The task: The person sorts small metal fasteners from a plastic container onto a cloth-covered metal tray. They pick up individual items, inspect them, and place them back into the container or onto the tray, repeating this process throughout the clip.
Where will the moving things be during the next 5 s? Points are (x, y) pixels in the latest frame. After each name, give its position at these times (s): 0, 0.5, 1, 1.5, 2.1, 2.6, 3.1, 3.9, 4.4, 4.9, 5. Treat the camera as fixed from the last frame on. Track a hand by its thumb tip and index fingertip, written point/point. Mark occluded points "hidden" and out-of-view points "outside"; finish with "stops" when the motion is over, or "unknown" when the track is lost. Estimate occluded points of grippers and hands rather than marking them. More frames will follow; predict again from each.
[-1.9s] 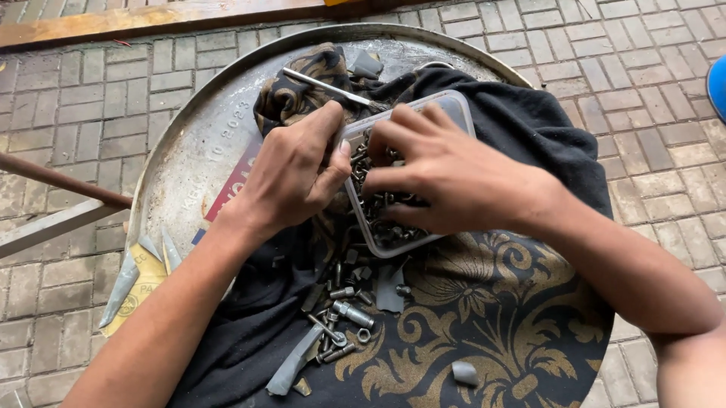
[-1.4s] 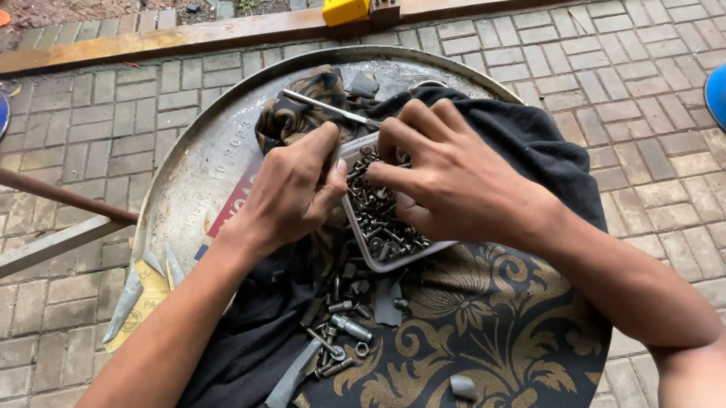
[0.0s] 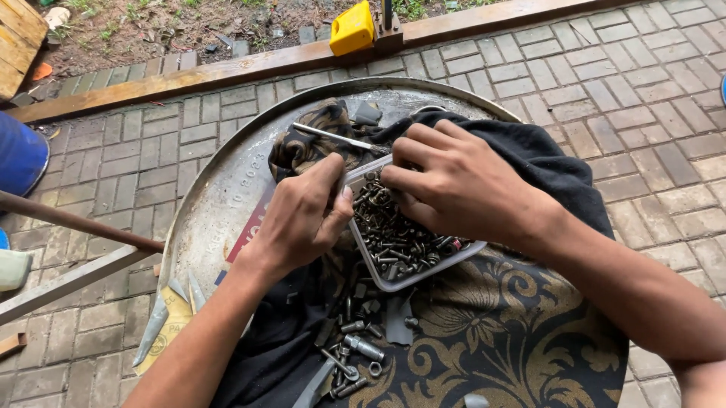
right hand: (395, 189)/(393, 180) (383, 227)/(367, 211) (403, 191)/(401, 188) (388, 215)/(376, 201) (410, 209)/(396, 198) (381, 201)/(371, 193) (380, 201)/(363, 194) (390, 185)/(395, 170) (399, 203)/(394, 176) (389, 194)/(394, 174) (383, 188)/(394, 169)

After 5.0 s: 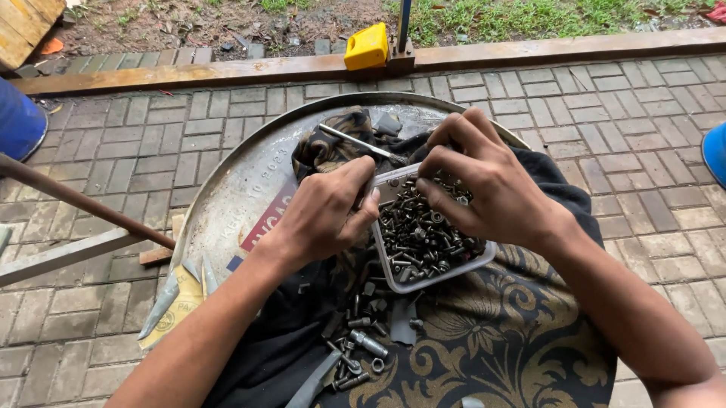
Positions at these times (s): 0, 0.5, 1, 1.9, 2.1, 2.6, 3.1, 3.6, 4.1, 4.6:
right hand: (413, 190)/(424, 174) (412, 192)/(419, 174) (402, 233)/(407, 219) (399, 237)/(419, 232) (408, 245)/(410, 237) (416, 248)/(418, 233) (406, 250)/(415, 238) (404, 238)/(408, 229) (426, 266)/(420, 268) (430, 239)/(435, 227)

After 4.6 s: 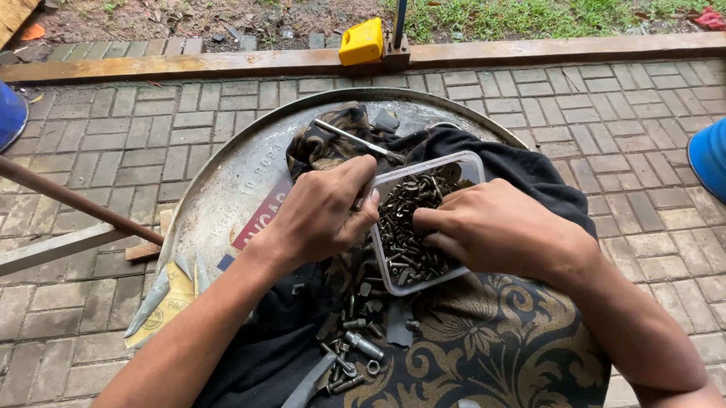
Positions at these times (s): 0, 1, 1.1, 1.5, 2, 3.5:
right hand: (429, 241)/(433, 229) (425, 228)/(443, 224) (425, 220)/(434, 216) (434, 199)/(438, 183) (419, 227)/(424, 213) (400, 235)/(394, 218)

